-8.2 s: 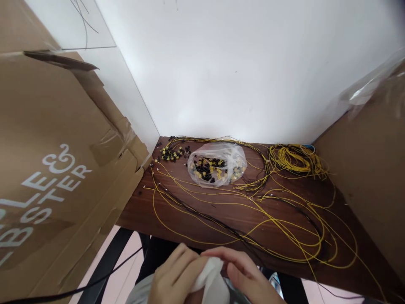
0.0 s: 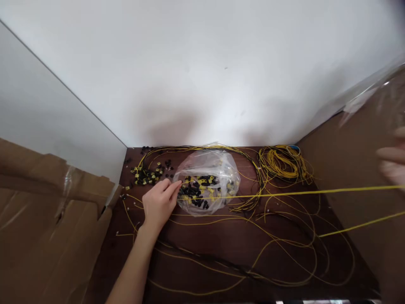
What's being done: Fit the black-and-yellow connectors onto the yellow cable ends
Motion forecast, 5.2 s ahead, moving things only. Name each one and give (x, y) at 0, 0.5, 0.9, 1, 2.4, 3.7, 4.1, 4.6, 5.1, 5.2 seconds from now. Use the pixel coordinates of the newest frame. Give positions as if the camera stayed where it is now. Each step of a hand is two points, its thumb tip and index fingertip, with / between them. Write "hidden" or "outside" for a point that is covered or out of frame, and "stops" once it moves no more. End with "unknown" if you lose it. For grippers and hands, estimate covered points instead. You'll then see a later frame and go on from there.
thin yellow cable: (285, 193) (266, 213) (265, 247) (265, 254) (274, 251) (278, 250) stops
left hand: (178, 186)/(179, 183) (152, 181)/(154, 178) (152, 195)/(150, 187) (156, 193)/(153, 183) (203, 200)/(205, 198) (207, 203)/(209, 201) (207, 201)/(207, 198) stops

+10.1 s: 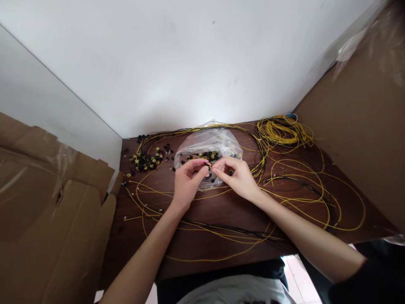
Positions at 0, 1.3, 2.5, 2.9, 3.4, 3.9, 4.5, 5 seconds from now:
thin yellow cable: (272, 232) (274, 237) (262, 241) (248, 237) (227, 236) stops
left hand: (210, 168)/(209, 163) (212, 172)/(213, 169) (215, 175)/(212, 161) (207, 167)/(206, 158) stops
right hand: (213, 170)/(213, 172) (216, 167)/(215, 169) (221, 158)/(221, 160) (224, 155)/(223, 158) (220, 158)/(219, 163) (214, 168)/(210, 167) (216, 166)/(211, 168) (215, 169)/(213, 171)

